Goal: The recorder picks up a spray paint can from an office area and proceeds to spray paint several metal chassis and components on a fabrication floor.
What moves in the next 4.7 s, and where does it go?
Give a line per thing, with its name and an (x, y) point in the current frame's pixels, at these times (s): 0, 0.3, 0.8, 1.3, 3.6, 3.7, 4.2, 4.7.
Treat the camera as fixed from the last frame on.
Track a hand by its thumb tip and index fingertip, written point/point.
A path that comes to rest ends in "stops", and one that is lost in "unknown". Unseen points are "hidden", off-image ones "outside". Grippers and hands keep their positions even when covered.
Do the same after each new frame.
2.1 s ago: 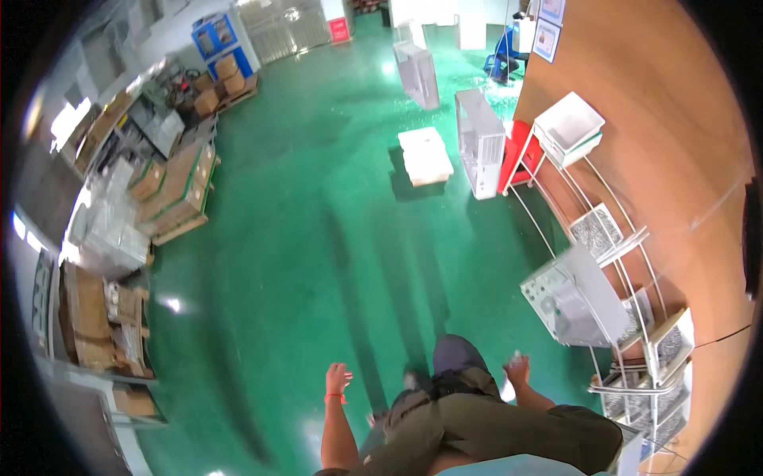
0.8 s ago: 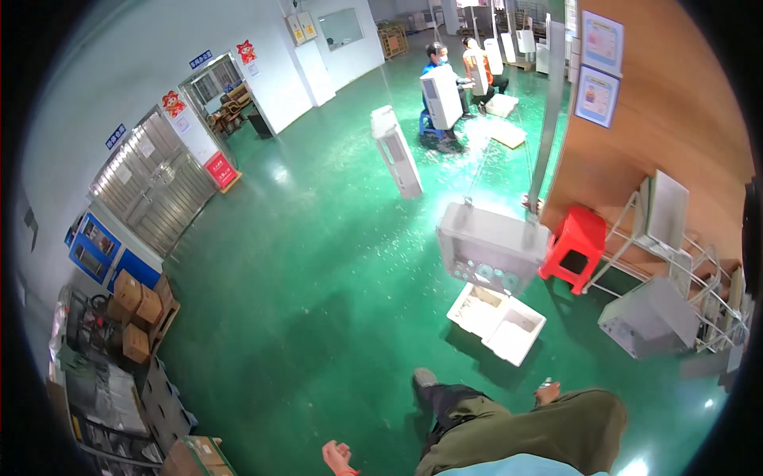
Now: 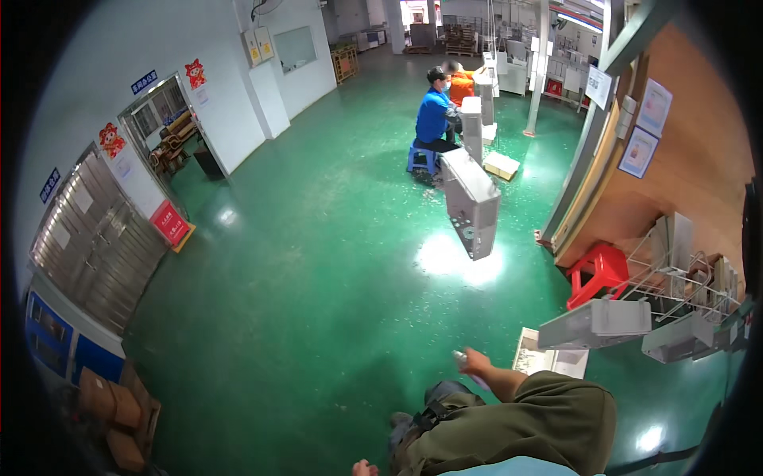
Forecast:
uncapped spray can with printed label: (472, 370) (481, 381) (272, 211) (300, 256) (202, 160) (207, 166) (206, 166) (225, 164)
left hand: (364, 456)/(363, 455) (265, 376)/(268, 378) (265, 353)/(268, 357) (202, 279)/(204, 283) (180, 184)/(181, 186) (175, 183)/(176, 185) (179, 179)/(180, 181) (191, 168)/(191, 170)
right hand: (460, 371)/(467, 354) (458, 380)/(473, 376) (267, 213)/(274, 200) (294, 258)/(305, 255) (200, 161)/(206, 156) (206, 166)/(214, 161) (203, 167)/(211, 163) (221, 166)/(227, 165)

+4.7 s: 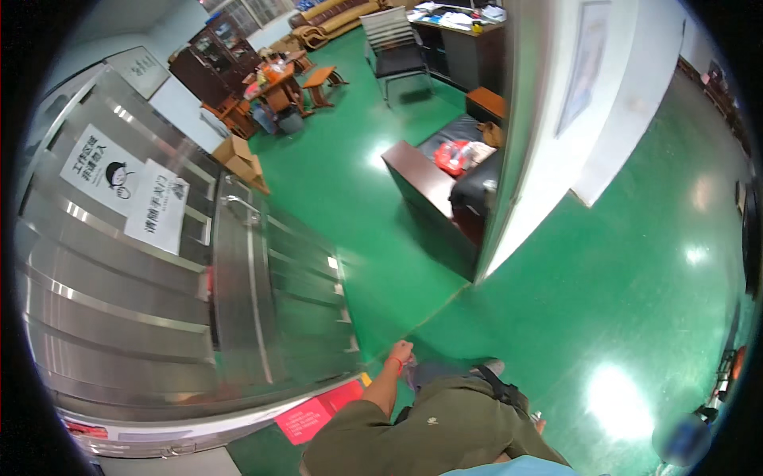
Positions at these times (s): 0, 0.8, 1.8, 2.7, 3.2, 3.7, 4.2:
uncapped spray can with printed label: (536, 419) (589, 398) (678, 357) (661, 344) (588, 324) (474, 328) (485, 262)
left hand: (413, 343)/(413, 348) (531, 291)/(527, 292) (633, 266)/(625, 267) (579, 350)/(574, 351) (522, 432)/(524, 429) (454, 436)/(451, 433) (380, 322)/(382, 324)
right hand: (524, 415)/(539, 413) (593, 382)/(601, 395) (684, 345)/(685, 360) (660, 331)/(670, 327) (576, 332)/(577, 307) (463, 339)/(456, 317) (469, 258)/(480, 240)

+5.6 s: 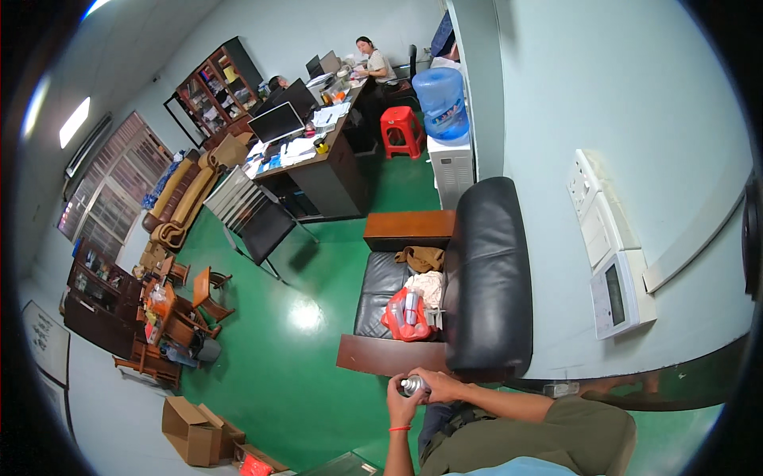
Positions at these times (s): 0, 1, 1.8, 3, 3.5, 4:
uncapped spray can with printed label: (414, 386) (395, 383) (378, 410) (355, 375) (365, 358) (371, 384)
white spray can with gray cap: hidden hidden hidden (416, 313) (425, 346) (432, 397)
left hand: (422, 387)/(403, 377) (402, 392)/(393, 385) (391, 407)/(386, 409) (366, 376)/(360, 374) (375, 366)/(370, 358) (384, 394)/(376, 382)
right hand: (418, 402)/(412, 375) (412, 403)/(407, 381) (416, 321)/(419, 318) (436, 285)/(422, 286) (440, 310)/(415, 316) (438, 357)/(409, 372)

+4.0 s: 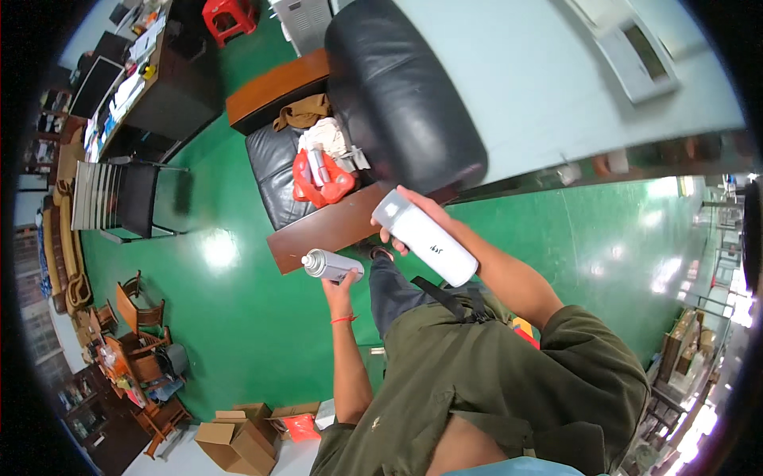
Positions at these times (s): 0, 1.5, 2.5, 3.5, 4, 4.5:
uncapped spray can with printed label: (334, 267) (638, 198) (675, 210) (689, 215) (702, 212) (701, 209)
white spray can with gray cap: (426, 239) hidden hidden (692, 274) (706, 259) (715, 248)
left hand: (354, 269)/(336, 261) (639, 204)/(638, 193) (676, 216)/(674, 208) (690, 218)/(688, 212) (703, 216)/(701, 210) (702, 210)/(702, 207)
right hand: (404, 187)/(379, 224) (587, 314)/(580, 318) (659, 276)/(652, 278) (695, 268)/(691, 276) (692, 256)/(688, 260) (717, 243)/(715, 248)

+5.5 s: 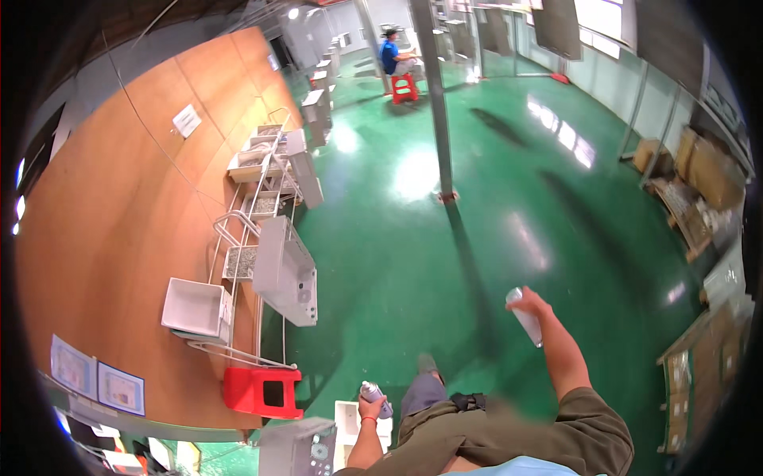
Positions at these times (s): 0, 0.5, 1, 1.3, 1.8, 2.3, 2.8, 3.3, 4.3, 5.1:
uncapped spray can with printed label: (376, 399) (373, 277) (357, 191) (356, 168) (356, 118) (357, 90) (352, 83) (348, 71) (348, 57) (363, 80)
white spray can with gray cap: (526, 317) (483, 233) (452, 182) (410, 117) (435, 135) (404, 84) (403, 82) (388, 80) (371, 63) (381, 53)
left hand: (386, 397)/(367, 393) (379, 272)/(365, 271) (364, 188)/(353, 190) (363, 165)/(352, 168) (355, 115)/(348, 118) (355, 88)/(350, 91) (354, 82)/(348, 83) (348, 71)/(343, 71) (349, 57)/(347, 57) (358, 57)/(357, 59)
right hand: (507, 311)/(522, 297) (494, 289)/(504, 297) (439, 177)/(446, 183) (399, 115)/(409, 115) (428, 132)/(435, 139) (396, 83)/(404, 83) (398, 81)/(405, 83) (381, 79)/(387, 82) (368, 62)/(372, 64) (381, 54)/(383, 56)

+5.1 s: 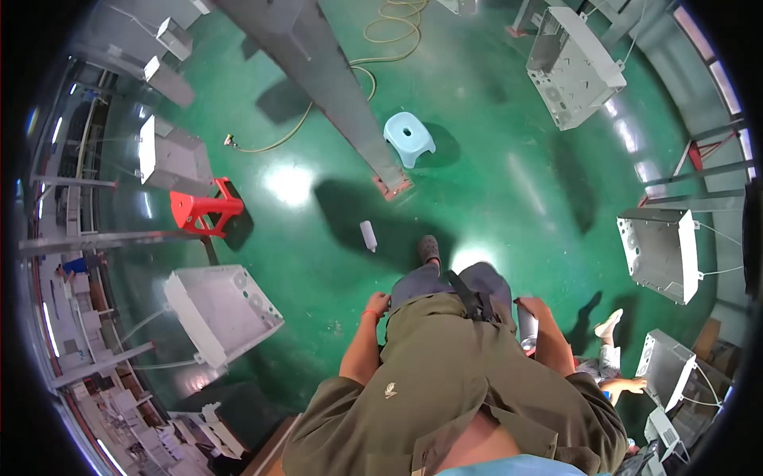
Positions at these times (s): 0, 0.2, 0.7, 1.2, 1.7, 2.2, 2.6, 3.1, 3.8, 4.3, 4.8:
white spray can with gray cap: (527, 326) (524, 296) (537, 212) (516, 102) (458, 52) (440, 20) (504, 96) (486, 135) (508, 160) (502, 147) (504, 145)
left hand: (391, 291)/(386, 294) (394, 242)/(391, 246) (434, 168)/(425, 174) (402, 89)/(399, 104) (359, 96)/(372, 111) (347, 69)/(340, 83) (439, 50)/(434, 53) (453, 84)/(447, 85) (459, 155)/(460, 160) (500, 142)/(498, 149) (497, 139)/(498, 144)
right hand: (514, 299)/(519, 296) (510, 272)/(507, 269) (517, 187)/(526, 195) (493, 87)/(506, 95) (438, 49)/(450, 48) (439, 2)/(446, 18) (523, 82)/(522, 92) (507, 152)/(500, 148) (527, 171)/(524, 167) (519, 146)/(520, 149) (521, 141)/(515, 138)

